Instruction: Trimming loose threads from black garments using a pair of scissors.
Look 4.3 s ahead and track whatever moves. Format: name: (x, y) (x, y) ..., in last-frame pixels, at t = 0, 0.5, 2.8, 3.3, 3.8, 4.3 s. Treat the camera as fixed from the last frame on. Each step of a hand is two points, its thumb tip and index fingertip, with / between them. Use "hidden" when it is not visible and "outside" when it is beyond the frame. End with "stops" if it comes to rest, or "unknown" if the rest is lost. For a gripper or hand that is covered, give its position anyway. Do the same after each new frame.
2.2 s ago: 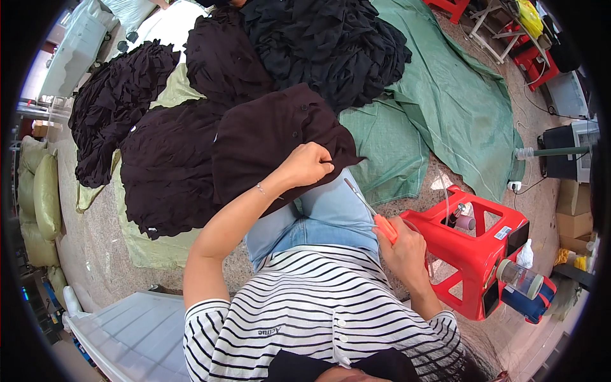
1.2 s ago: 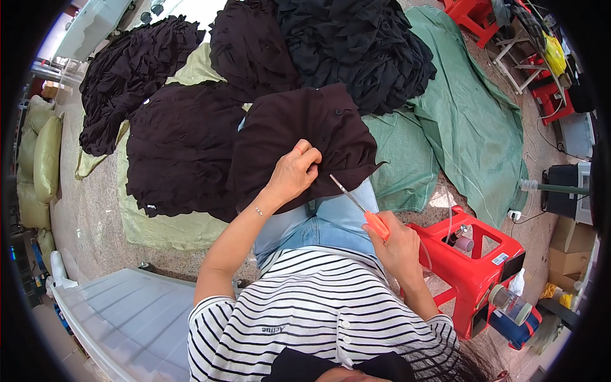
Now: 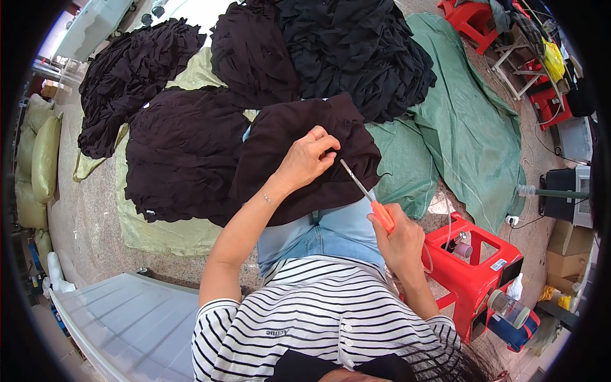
bundle of dark brown garments: hidden hidden (189, 192) (185, 180) (178, 192) (188, 194)
left hand: (332, 153)/(335, 148) (330, 150)/(331, 143) (216, 202)/(217, 225) (217, 173)/(203, 209) (212, 202)/(205, 214) (214, 204)/(216, 206)

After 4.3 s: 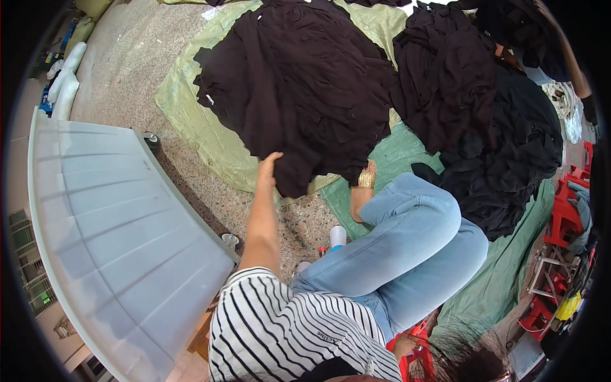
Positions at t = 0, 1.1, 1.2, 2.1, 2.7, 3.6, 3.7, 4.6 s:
orange-handled tool with metal nozzle: hidden hidden hidden hidden (431, 297) (456, 293) (454, 296) (444, 219)
bundle of dark brown garments: (269, 115) (230, 111) (216, 106) (451, 308) (432, 271) (403, 241) (398, 239) (363, 255)
dark brown garment: hidden hidden hidden hidden hidden (469, 222) (468, 219) (432, 186)
left hand: (287, 150)/(283, 149) (197, 143)/(208, 133) (179, 140)/(190, 128) (452, 357)/(472, 328) (497, 220)/(506, 190) (454, 192)/(471, 202) (450, 192)/(465, 205) (437, 156)/(442, 132)

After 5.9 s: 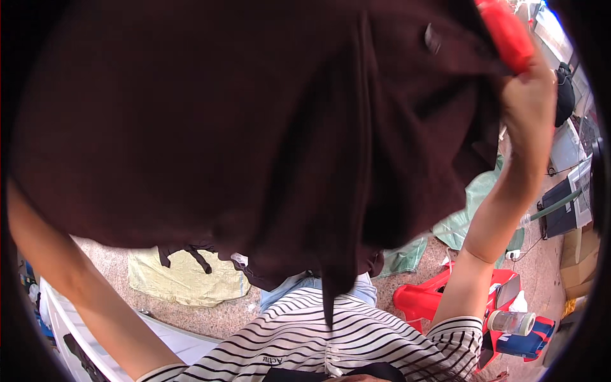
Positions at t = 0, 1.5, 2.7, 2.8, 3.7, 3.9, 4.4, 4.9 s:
orange-handled tool with metal nozzle: (504, 31) (379, 241) (397, 251) (398, 250) (392, 249) (378, 262) (371, 263) (397, 279)
dark brown garment: (277, 124) (303, 226) (308, 226) (310, 228) (306, 228) (306, 231) (304, 232) (305, 237)
left hand: (63, 56)/(69, 41) (330, 191)/(323, 196) (346, 200)/(355, 193) (345, 203)/(355, 197) (341, 189)/(344, 184) (330, 210)/(332, 205) (329, 210)/(322, 209) (341, 228)/(340, 220)
right hand: (476, 49)/(480, 11) (368, 247)/(380, 238) (388, 256)/(399, 251) (388, 255)/(400, 250) (380, 255)/(394, 250) (370, 267)/(383, 259) (362, 269)/(377, 264) (387, 282)/(399, 276)

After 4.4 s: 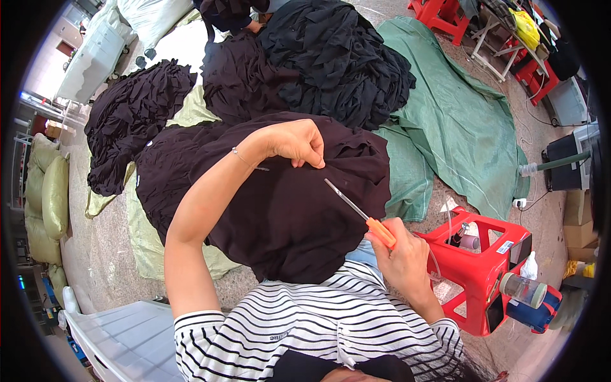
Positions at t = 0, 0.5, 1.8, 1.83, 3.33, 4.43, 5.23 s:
orange-handled tool with metal nozzle: (377, 228) (407, 245) (435, 198) (434, 194) (413, 163) (401, 167) (359, 124)
bundle of dark brown garments: hidden hidden hidden hidden (288, 184) (270, 197) (403, 248)
dark brown garment: (296, 196) (297, 200) (299, 181) (294, 185) hidden hidden hidden
left hand: (322, 166)/(313, 166) (339, 186)/(337, 176) (314, 119)/(310, 110) (311, 114)/(308, 109) (256, 123)/(262, 129) (198, 163)/(195, 164) (310, 190)/(302, 162)
right hand: (367, 237)/(384, 229) (397, 250)/(410, 242) (428, 201)/(433, 192) (428, 200)/(433, 192) (402, 171)/(411, 167) (391, 174)/(399, 160) (360, 145)/(367, 129)

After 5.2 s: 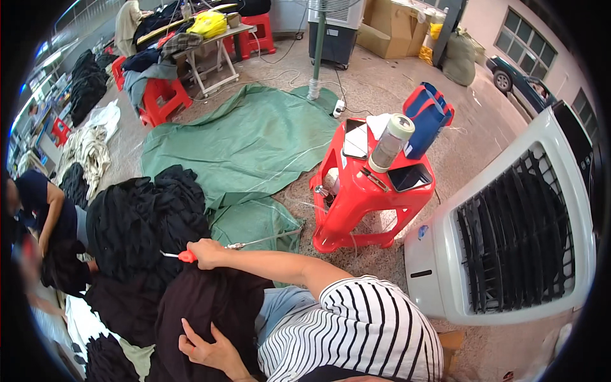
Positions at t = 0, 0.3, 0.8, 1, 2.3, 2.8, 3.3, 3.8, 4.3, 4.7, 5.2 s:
orange-handled tool with metal nozzle: (186, 256) (187, 257) (149, 209) (114, 217) (232, 273) (222, 305) (229, 316) (228, 277) (230, 283) (230, 294) (229, 296)
dark brown garment: (199, 310) (196, 308) (184, 303) (168, 320) (199, 347) (206, 347) (205, 351) (205, 346) stops
left hand: (210, 326)/(184, 322) (202, 328)/(192, 324) (168, 351)/(159, 349) (175, 369)/(162, 366) (178, 357)/(176, 358) (199, 341)/(192, 335) (197, 345)/(195, 341) (182, 322)/(177, 322) (192, 310)/(188, 306) (186, 316)/(185, 314) (189, 313)/(183, 311)
right hand: (202, 264)/(193, 251) (205, 259)/(199, 253) (166, 232)/(151, 212) (137, 241)/(117, 214) (238, 284)/(229, 272) (232, 314)/(219, 300) (237, 322)/(230, 308) (232, 289)/(230, 275) (235, 293)/(231, 278) (236, 304)/(232, 289) (236, 305)/(233, 291)

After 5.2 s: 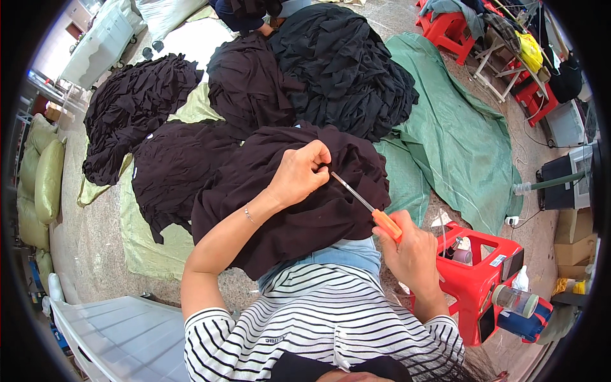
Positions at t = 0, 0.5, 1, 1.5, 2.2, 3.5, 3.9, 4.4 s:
orange-handled tool with metal nozzle: (383, 221) (402, 224) (393, 244) (393, 239) (362, 234) (392, 224) (400, 208) (403, 210)
dark brown garment: (294, 199) (293, 198) (297, 202) (289, 202) (279, 205) (321, 191) (340, 199) (335, 198)
left hand: (323, 169)/(323, 162) (327, 204)/(314, 193) (325, 181)/(317, 191) (309, 180)/(301, 189) (290, 176)/(282, 177) (325, 125)/(330, 119) (338, 188)/(352, 163) (340, 171)/(338, 165)
right hand: (377, 231)/(391, 223) (391, 232)/(402, 221) (386, 254)/(399, 246) (382, 249)/(395, 235) (357, 245)/(370, 230) (385, 236)/(401, 228) (392, 218)/(408, 214) (396, 219)/(410, 216)

